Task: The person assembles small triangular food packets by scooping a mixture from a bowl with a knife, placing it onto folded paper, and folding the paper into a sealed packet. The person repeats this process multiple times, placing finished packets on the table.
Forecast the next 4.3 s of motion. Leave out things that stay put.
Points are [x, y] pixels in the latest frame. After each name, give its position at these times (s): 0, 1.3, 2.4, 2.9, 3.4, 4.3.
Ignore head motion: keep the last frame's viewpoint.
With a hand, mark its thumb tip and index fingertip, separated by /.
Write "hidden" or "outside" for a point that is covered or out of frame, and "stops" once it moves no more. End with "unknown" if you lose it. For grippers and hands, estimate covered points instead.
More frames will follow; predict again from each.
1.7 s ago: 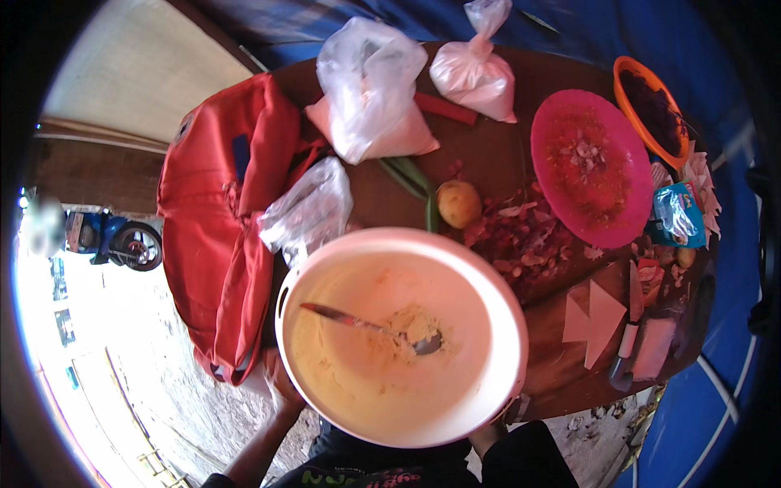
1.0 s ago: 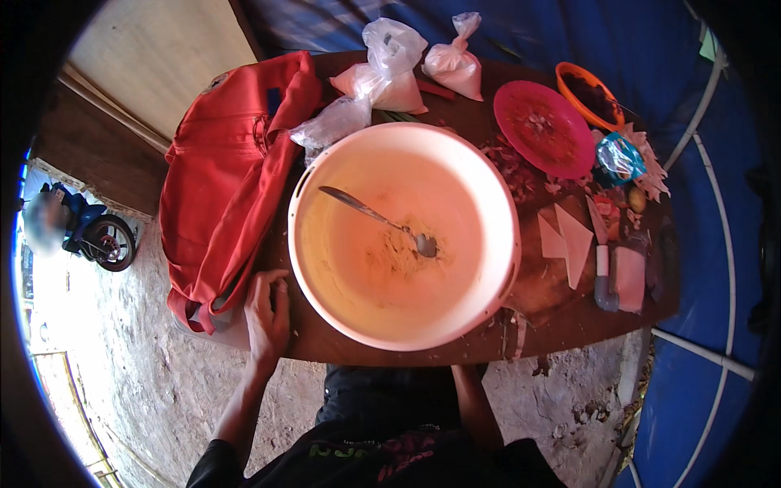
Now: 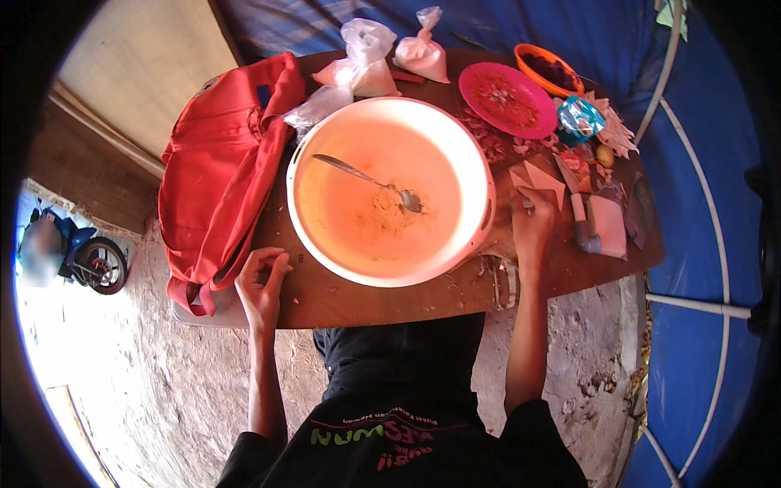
large white plastic bowl: [390, 192] [389, 193] [372, 167] stops
triangular paper wrapper: [520, 182] [501, 194] [483, 216] [429, 241] [405, 215] [467, 236]
left hand: [281, 257]/[279, 253] [302, 251]/[321, 273] [440, 245]/[450, 234] [415, 221]/[436, 207] [389, 211]/[405, 185] [457, 223]/[476, 205]
right hand: [516, 195]/[521, 188] [503, 209]/[509, 198] [513, 212]/[512, 207] [497, 220]/[500, 217] [419, 272]/[437, 213] [459, 277]/[483, 252]

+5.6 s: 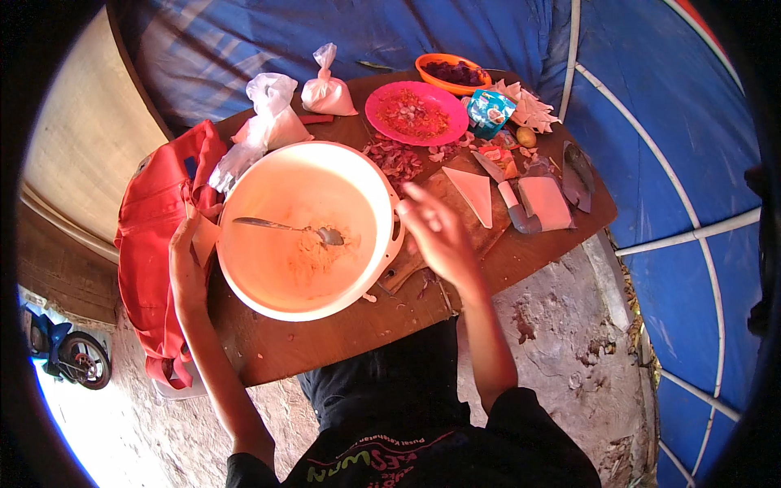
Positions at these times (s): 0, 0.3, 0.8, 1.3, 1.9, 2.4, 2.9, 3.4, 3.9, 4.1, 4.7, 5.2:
large white plastic bowl: [310, 231] [309, 246] stops
triangular paper wrapper: [205, 238] [200, 209] [208, 218] [224, 218] [223, 222] [221, 225] [215, 185] [229, 107] [246, 91] [252, 96] [277, 101] [280, 101]
knife with grey and white handle: [505, 190] [505, 190] [517, 176] [324, 274] [324, 287] [326, 284] [372, 157] [320, 52] [315, 81] [318, 94] [352, 93] [381, 82]
left hand: [186, 212]/[213, 207] [191, 194]/[210, 181] [188, 201]/[215, 194] [204, 197]/[234, 194] [206, 202]/[233, 203] [206, 206]/[233, 206] [208, 176]/[223, 166] [212, 80]/[232, 91] [213, 85]/[241, 83] [211, 84]/[242, 82] [240, 90]/[267, 88] [248, 90]/[276, 89]
right hand: [405, 209]/[406, 190] [517, 215]/[527, 194] [535, 210]/[539, 189] [354, 280]/[349, 258] [357, 297]/[344, 276] [359, 273]/[345, 266] [430, 154]/[398, 170] [353, 59]/[339, 76] [345, 91]/[338, 85] [346, 114]/[336, 88] [386, 114]/[376, 82] [414, 106]/[408, 76]

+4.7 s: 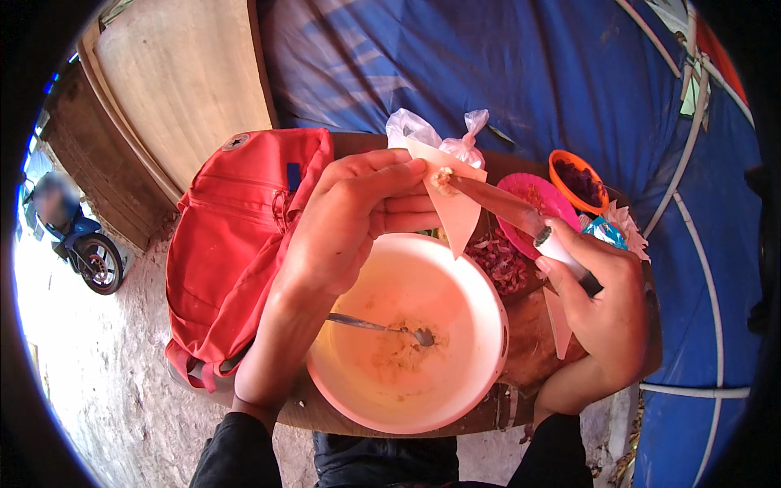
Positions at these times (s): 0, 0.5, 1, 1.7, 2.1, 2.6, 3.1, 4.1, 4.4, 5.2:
triangular paper wrapper: [453, 195] [456, 198] [453, 216] [443, 213] [441, 227] [447, 227] [447, 227] [441, 228] [442, 187] [444, 210]
knife with grey and white handle: [535, 229] [566, 232] [537, 220] [538, 207] [517, 220] [520, 206] [520, 197] [522, 189] [529, 172] [494, 223]
left hand: [414, 158]/[443, 169] [424, 164]/[454, 176] [429, 176]/[455, 183] [420, 174]/[445, 179] [432, 197]/[455, 184] [424, 233]/[453, 188] [429, 234]/[457, 189] [419, 236]/[452, 195] [430, 209]/[449, 165] [424, 173]/[441, 188]
right hand: [550, 262]/[555, 221] [578, 266]/[585, 230] [548, 251]/[548, 203] [551, 233]/[552, 190] [526, 237]/[525, 200] [527, 223]/[530, 187] [521, 214]/[526, 180] [531, 202]/[532, 170] [543, 200]/[534, 171] [517, 243]/[500, 215]

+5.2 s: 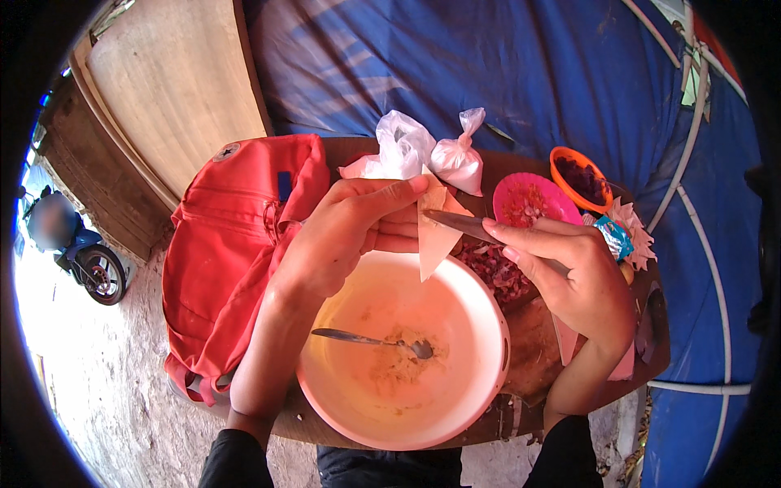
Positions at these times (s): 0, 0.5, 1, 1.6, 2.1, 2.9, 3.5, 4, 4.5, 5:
triangular paper wrapper: [437, 220] [434, 211] [434, 208] [417, 190] [421, 181] [428, 175] [417, 191] [409, 195] [414, 207] [391, 170]
knife with grey and white handle: [491, 232] [491, 231] [493, 221] [522, 278] [430, 367] [447, 358] [510, 176] [502, 185] [527, 186] [559, 192]
left hand: [413, 181]/[434, 195] [399, 169]/[435, 181] [381, 165]/[422, 163] [377, 158]/[408, 161] [377, 171]/[410, 168] [386, 156]/[411, 154] [391, 197]/[429, 156] [392, 213]/[420, 146] [390, 241]/[423, 149] [362, 172]/[395, 150]
right hand: [517, 252]/[498, 223] [513, 250]/[494, 222] [527, 243]/[508, 214] [535, 298]/[520, 265] [460, 369]/[444, 361] [466, 365]/[446, 354] [532, 215]/[509, 166] [531, 210]/[506, 173] [555, 211]/[532, 171] [568, 207]/[551, 181]

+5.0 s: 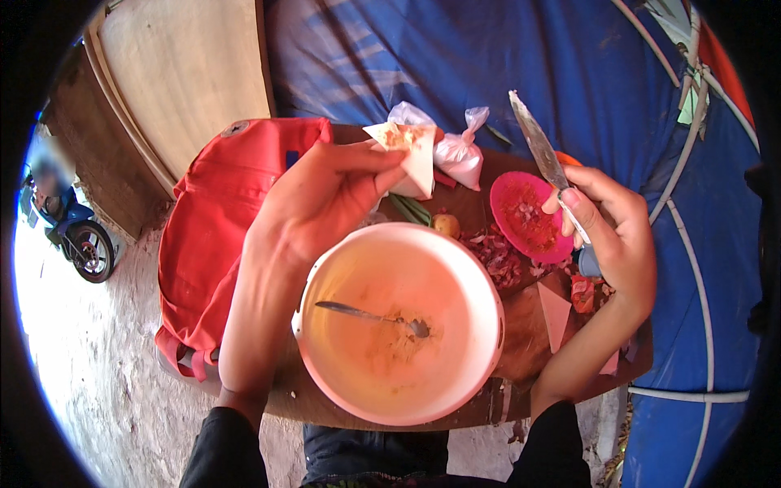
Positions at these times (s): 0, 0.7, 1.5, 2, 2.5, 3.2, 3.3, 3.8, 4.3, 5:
triangular paper wrapper: [409, 150] [469, 169] [483, 174] [408, 119] [381, 101] [391, 114] [401, 115] [386, 98] [409, 116] [419, 123]
knife with grey and white handle: [558, 181] [449, 341] [440, 364] [549, 187] [479, 145] [503, 161] [516, 162] [511, 155] stops
left hand: [384, 148]/[412, 134] [427, 154]/[439, 158] [438, 153]/[452, 160] [405, 131]/[419, 138] [385, 121]/[401, 117] [385, 133]/[402, 137] [390, 131]/[407, 135] [388, 125]/[402, 131] [406, 142]/[417, 151] [406, 141]/[421, 144]
right hand: [565, 193]/[550, 171] [467, 349]/[445, 336] [458, 359]/[443, 355] [559, 202]/[538, 175] [510, 181]/[490, 138] [532, 195]/[514, 152] [546, 196]/[530, 153] [524, 177]/[513, 142] [521, 167]/[513, 142] [532, 174]/[522, 143]

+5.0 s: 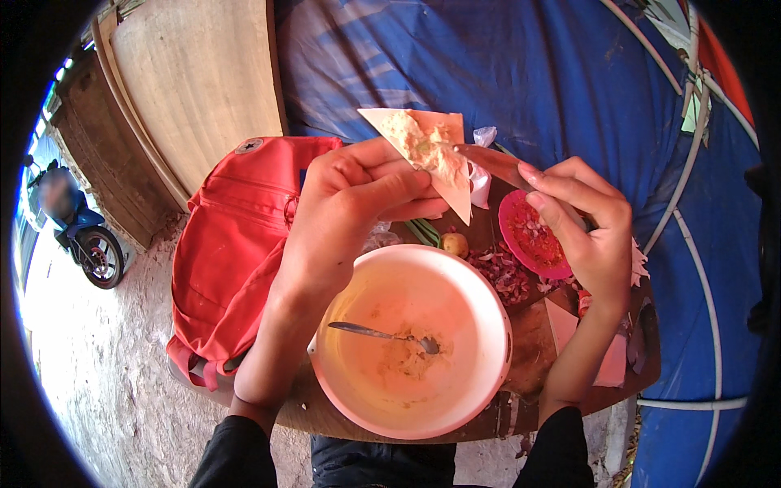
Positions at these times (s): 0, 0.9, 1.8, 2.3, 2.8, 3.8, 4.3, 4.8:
triangular paper wrapper: [430, 149] [393, 131] [389, 131] [381, 116] [407, 132] [471, 207] [487, 242] [487, 250]
knife with grey and white handle: [519, 174] [488, 180] [508, 181] [526, 249] [527, 277] [528, 356] stops
left hand: [417, 166]/[432, 169] [382, 159]/[406, 163] [372, 156]/[394, 163] [356, 146]/[375, 141] [381, 166]/[400, 138] [450, 223]/[482, 188] [463, 261]/[489, 223] [486, 266]/[503, 256]
right hand: [537, 195]/[527, 166] [495, 205]/[493, 173] [518, 205]/[516, 176] [524, 259]/[512, 228] [521, 283]/[523, 251] [493, 276]/[493, 265] [512, 243]/[515, 227] [490, 243]/[502, 220]

